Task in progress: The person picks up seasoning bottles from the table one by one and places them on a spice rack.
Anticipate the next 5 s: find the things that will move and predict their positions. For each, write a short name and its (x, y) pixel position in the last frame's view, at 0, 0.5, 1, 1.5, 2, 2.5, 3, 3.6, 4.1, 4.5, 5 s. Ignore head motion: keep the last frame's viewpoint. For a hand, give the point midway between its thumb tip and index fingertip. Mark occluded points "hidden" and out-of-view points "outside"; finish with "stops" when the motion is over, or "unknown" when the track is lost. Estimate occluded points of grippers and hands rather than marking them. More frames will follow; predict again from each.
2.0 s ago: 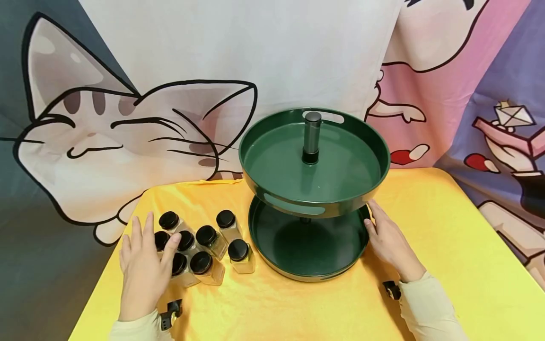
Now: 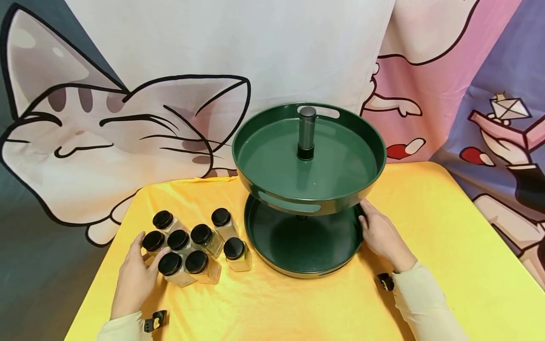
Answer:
black-lidded spice jar: (158, 246) (159, 246) (158, 246) (156, 247) (146, 246) (134, 240) (141, 224) (179, 207) (203, 199) (217, 193) (231, 186)
left hand: (150, 240) (152, 248) (154, 250) (151, 251) (142, 248) (132, 241) (139, 226) (175, 206) (198, 197) (213, 191) (228, 184)

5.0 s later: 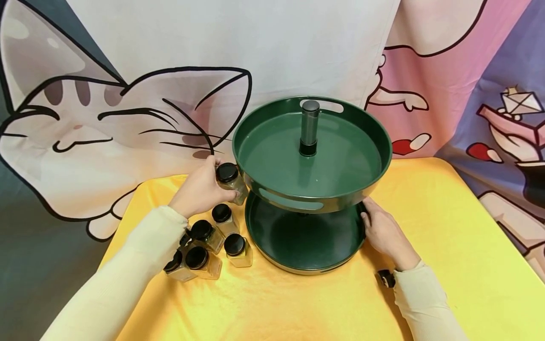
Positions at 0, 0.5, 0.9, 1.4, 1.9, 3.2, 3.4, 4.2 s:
black-lidded spice jar: (232, 182) (243, 185) hidden hidden hidden (260, 199) stops
left hand: (229, 180) (248, 181) (258, 183) (259, 185) (260, 185) (248, 174) (239, 176) (203, 175)

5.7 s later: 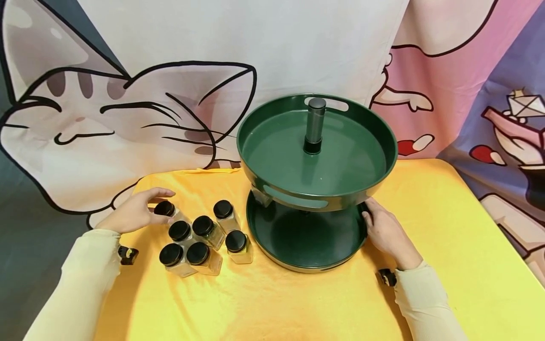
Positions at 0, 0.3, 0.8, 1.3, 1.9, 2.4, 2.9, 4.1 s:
black-lidded spice jar: (172, 214) (172, 214) (172, 215) (171, 214) (170, 215) (164, 214) (161, 207) (190, 194)
left hand: (171, 207) (170, 211) (171, 215) (169, 216) (169, 217) (164, 214) (159, 209) (189, 196)

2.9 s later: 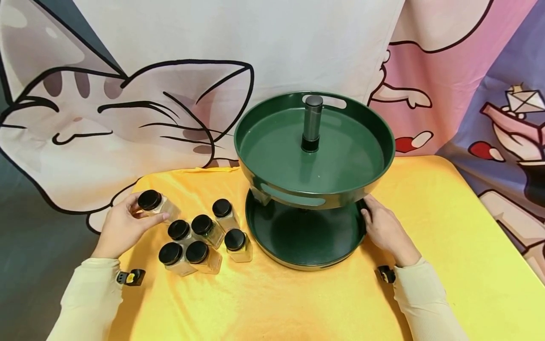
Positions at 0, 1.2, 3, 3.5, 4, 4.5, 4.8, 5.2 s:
black-lidded spice jar: (159, 207) (187, 193) (248, 201) (255, 201) (259, 206) stops
left hand: (158, 208) (188, 195) (246, 198) (255, 198) (258, 206) (260, 208) (259, 209) (256, 203)

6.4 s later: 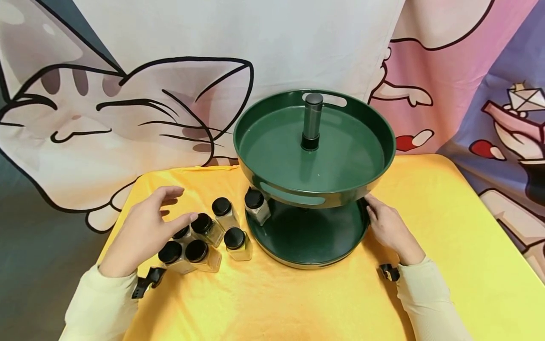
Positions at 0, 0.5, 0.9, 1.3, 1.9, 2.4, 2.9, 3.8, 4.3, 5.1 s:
black-lidded spice jar: (176, 258) (176, 258) (176, 258) (176, 255) (175, 257) (172, 260) (172, 261) (163, 256) (158, 248) (178, 229)
left hand: (187, 201) (170, 238) (174, 253) (177, 255) (177, 257) (173, 258) (170, 259) (156, 255) (155, 247) (176, 227)

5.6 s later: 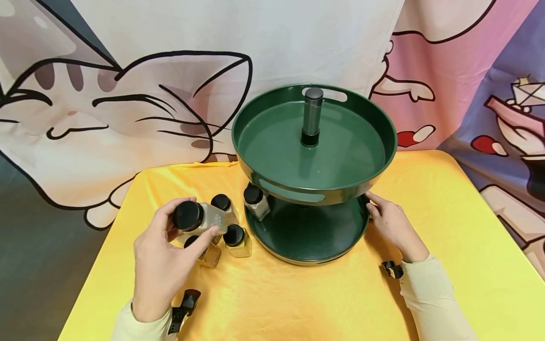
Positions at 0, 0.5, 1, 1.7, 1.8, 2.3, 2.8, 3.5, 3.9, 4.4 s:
black-lidded spice jar: (200, 219) (226, 214) (250, 217) (271, 220) (271, 221) stops
left hand: (201, 216) (229, 212) (254, 214) (274, 215) (275, 215) (276, 216) (274, 218) (273, 219) (245, 220) (218, 231)

